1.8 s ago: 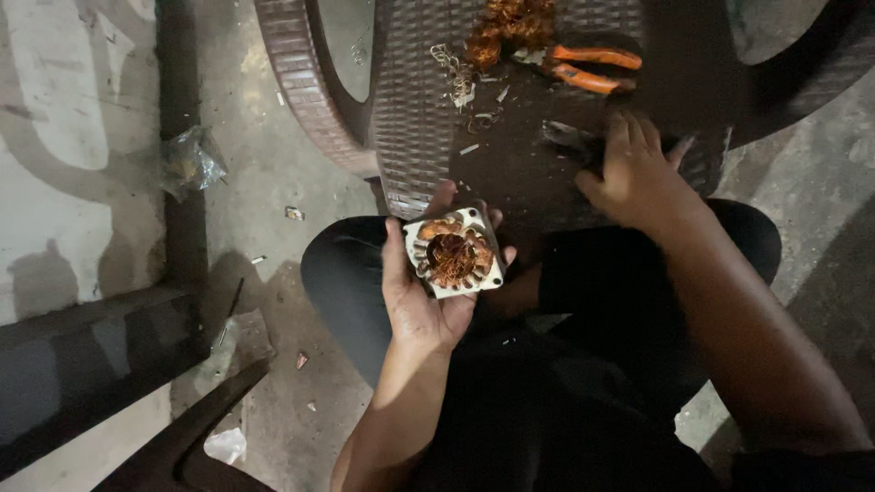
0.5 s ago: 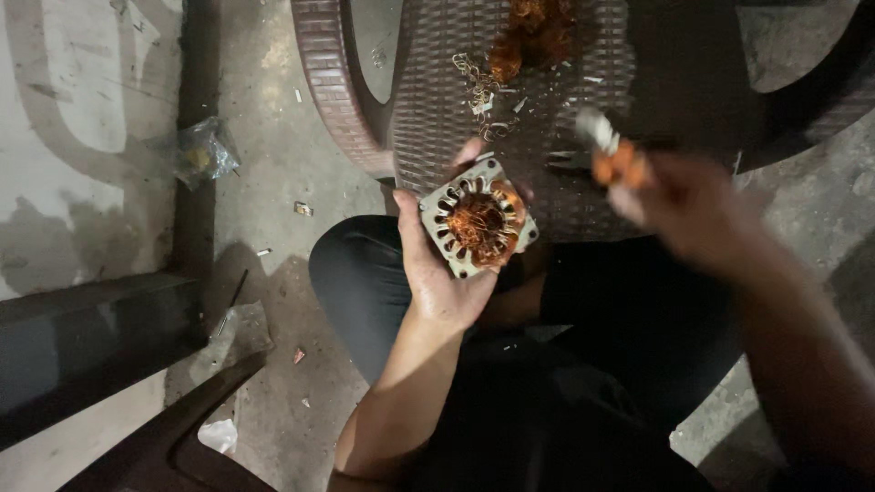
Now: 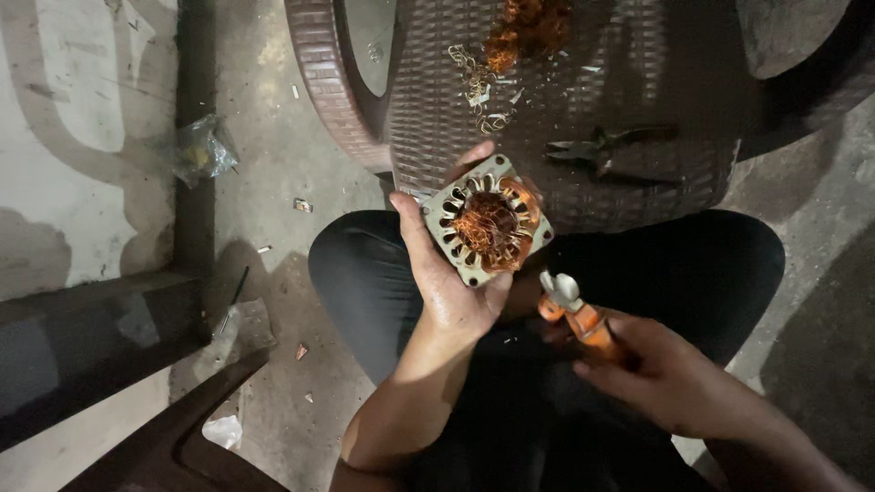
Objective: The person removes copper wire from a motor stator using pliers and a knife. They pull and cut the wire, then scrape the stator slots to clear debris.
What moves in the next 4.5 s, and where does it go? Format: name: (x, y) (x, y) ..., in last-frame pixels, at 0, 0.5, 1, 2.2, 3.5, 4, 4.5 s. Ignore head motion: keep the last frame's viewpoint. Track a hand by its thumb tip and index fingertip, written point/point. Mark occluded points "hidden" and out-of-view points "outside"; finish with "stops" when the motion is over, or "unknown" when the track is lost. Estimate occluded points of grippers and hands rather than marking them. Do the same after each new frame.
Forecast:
square motor stator with copper windings: (488, 221) (494, 234) (502, 248) (518, 250) (502, 219) (534, 255) (549, 293)
orange-handled cutting pliers: (580, 318) (568, 327) (575, 328) (570, 315) (599, 330) (618, 335) (614, 347)
left hand: (388, 197)/(487, 151) (393, 213)/(492, 169) (397, 245)/(494, 185) (425, 242)/(519, 185) (446, 215)/(489, 165) (480, 229)/(521, 173) (536, 241)/(593, 269)
right hand: (577, 371)/(553, 332) (568, 377)/(549, 312) (563, 361)/(558, 303) (526, 348)/(533, 316) (608, 377)/(591, 297) (606, 378)/(601, 306) (630, 399)/(625, 334)

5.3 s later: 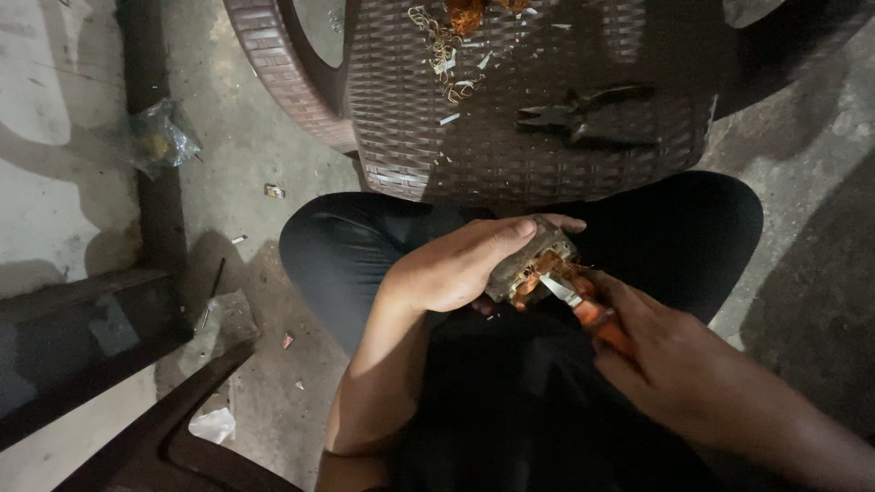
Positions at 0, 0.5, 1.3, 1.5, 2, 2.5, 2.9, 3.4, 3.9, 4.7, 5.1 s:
square motor stator with copper windings: (532, 265) (535, 267) (539, 268) (536, 264) (543, 200) (520, 176) (516, 172) (507, 186) (505, 179) (516, 174) (514, 179)
orange-handled cutting pliers: (588, 312) (585, 312) (582, 308) (576, 303) (560, 232) (529, 210) (517, 207) (506, 223) (497, 218) (499, 209) (497, 210)
left hand: (528, 217)/(579, 224) (531, 219)/(581, 230) (538, 213)/(592, 227) (526, 213)/(581, 232) (494, 183)/(509, 173) (553, 282)/(517, 215) (530, 250)/(514, 207) (532, 259)/(517, 225) (533, 253)/(507, 235) (539, 266)/(501, 210) (527, 242)/(505, 217)
right hand: (585, 353)/(594, 279) (584, 357)/(589, 288) (580, 354)/(590, 295) (553, 345)/(551, 315) (529, 260)/(528, 240) (509, 215)/(504, 228) (518, 216)/(502, 216) (497, 236)/(506, 230) (493, 236)/(503, 221) (480, 220)/(534, 138) (475, 227)/(530, 142)

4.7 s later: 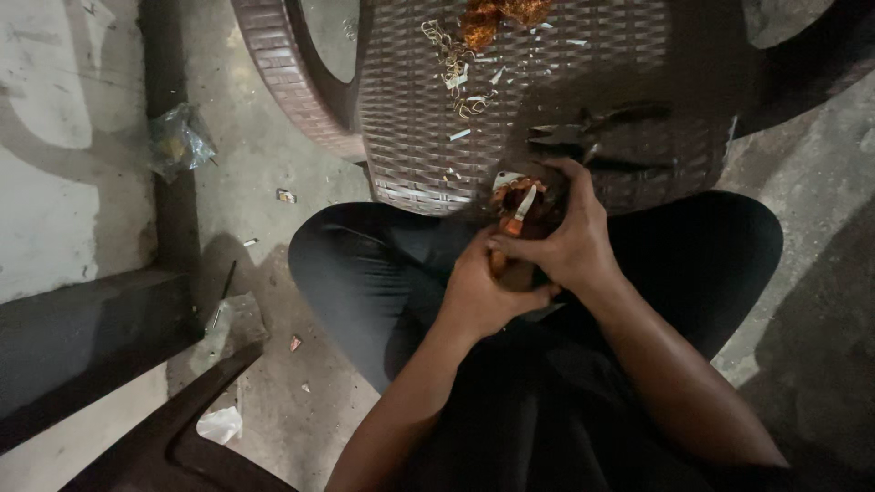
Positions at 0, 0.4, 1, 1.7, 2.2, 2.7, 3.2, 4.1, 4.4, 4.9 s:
left hand: (549, 290)/(512, 230) (538, 263)/(517, 236) (533, 254)/(513, 238) (531, 251)/(514, 234) (532, 252)/(517, 232) (535, 253)/(517, 235) (538, 248)/(521, 241) (507, 266)/(501, 259) (509, 265)/(509, 262) (512, 259)/(511, 249)
right hand: (491, 241)/(548, 159) (485, 248)/(545, 163) (481, 244)/(549, 161) (482, 244)/(546, 170) (482, 245)/(551, 169) (545, 210)/(546, 174) (540, 200)/(541, 167) stops

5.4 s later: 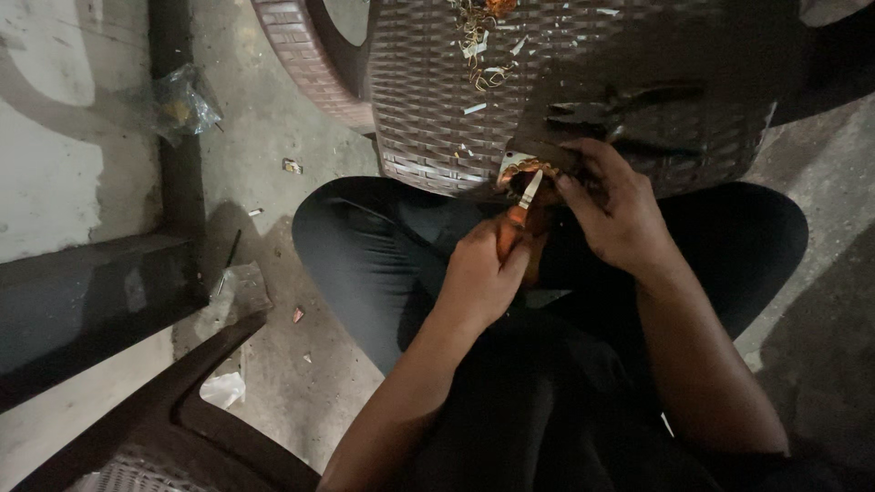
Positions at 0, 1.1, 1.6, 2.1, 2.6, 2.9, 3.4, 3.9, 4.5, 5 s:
square motor stator with copper windings: (539, 169) (530, 177) (531, 173) (528, 171) (547, 170) (540, 157) (549, 155) (549, 155) (545, 157) (555, 206)
orange-handled cutting pliers: (515, 217) (511, 210) (508, 214) (505, 212) (495, 218) (472, 216) (505, 222) (541, 208) (618, 39) (631, 15)
black-handled pliers: (618, 116) (618, 116) (618, 116) (618, 116) (618, 116) (614, 106) outside stops
left hand: (528, 239)/(518, 230) (540, 243)/(518, 225) (538, 230)/(521, 221) (544, 227)/(520, 220) (531, 230)/(508, 218) (501, 226)/(497, 211) (506, 236)/(519, 208) (541, 235)/(529, 178) (549, 205)/(533, 102) (540, 231)/(558, 162)
right hand: (561, 179)/(565, 148) (489, 232)/(557, 139) (570, 176)/(562, 146) (564, 168)/(560, 139) (585, 156)/(587, 129) (582, 155)/(589, 132) (586, 175)/(591, 150) (546, 257)/(559, 176) (623, 83)/(646, 25) (576, 196)/(581, 162)

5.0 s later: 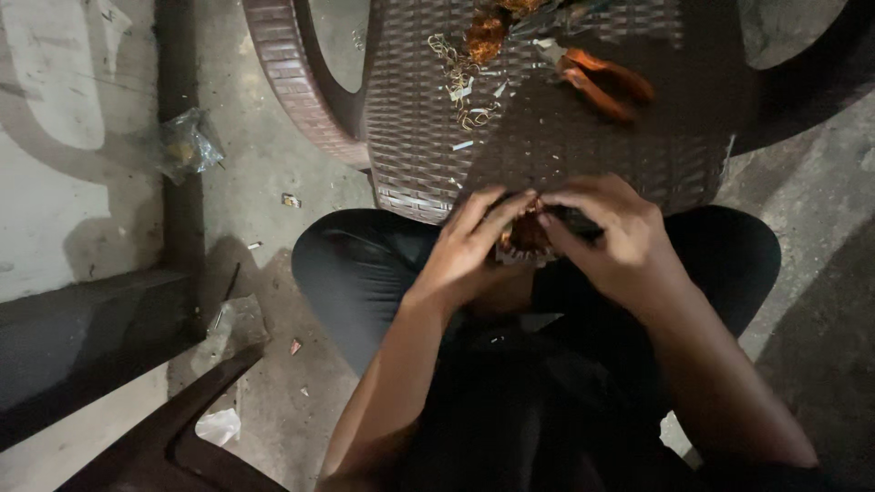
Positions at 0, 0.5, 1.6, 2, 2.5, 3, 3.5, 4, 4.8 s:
square motor stator with copper windings: (526, 232) (530, 277) (517, 285) (512, 285) (509, 248) (436, 220) (448, 208) (472, 221) (450, 212)
black-handled pliers: (563, 12) (563, 12) (563, 12) (563, 12) (563, 12) (563, 12) (544, 0) (589, 0) (533, 276)
left hand: (517, 257)/(528, 194) (531, 317)/(543, 237) (523, 268)/(513, 244) (524, 271)/(514, 250) (493, 321)/(468, 185) (442, 277)/(416, 171) (470, 273)/(418, 165) (502, 281)/(442, 180) (475, 256)/(433, 167)
right hand: (544, 223)/(545, 193) (549, 265)/(559, 237) (538, 262)/(546, 242) (539, 261)/(542, 243) (530, 223)/(531, 207) (572, 18)/outside (586, 23)/outside (642, 33)/outside (561, 317)/(542, 268)

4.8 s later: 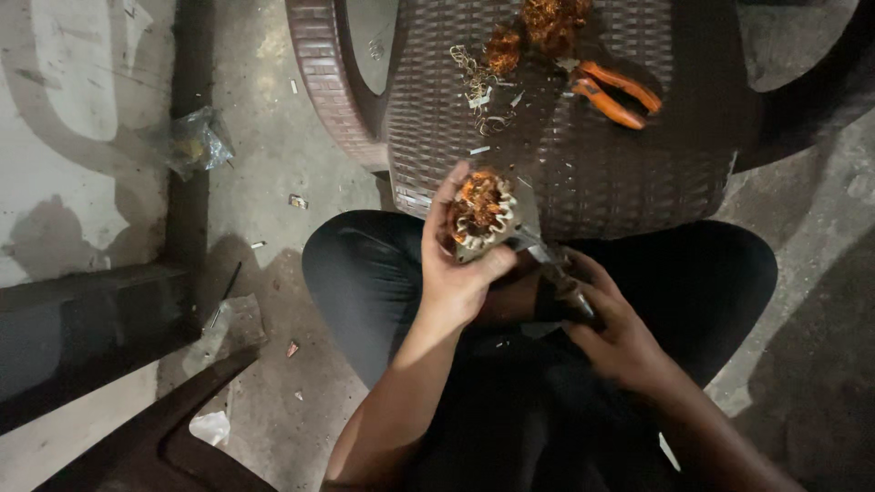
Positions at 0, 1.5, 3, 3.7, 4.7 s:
square motor stator with copper windings: (484, 213) (536, 302) (547, 296) (534, 270) (558, 306)
black-handled pliers: (561, 277) (573, 247) hidden (598, 318) (626, 358)
left hand: (506, 256)/(466, 172) (555, 372)/(519, 248) (567, 363)/(533, 238) (568, 328)/(512, 219) (568, 332)/(570, 293)
right hand: (572, 328)/(556, 280) (549, 265)/(558, 247) (555, 339)/(537, 298) (573, 333)/(558, 307) (630, 391)/(601, 384)

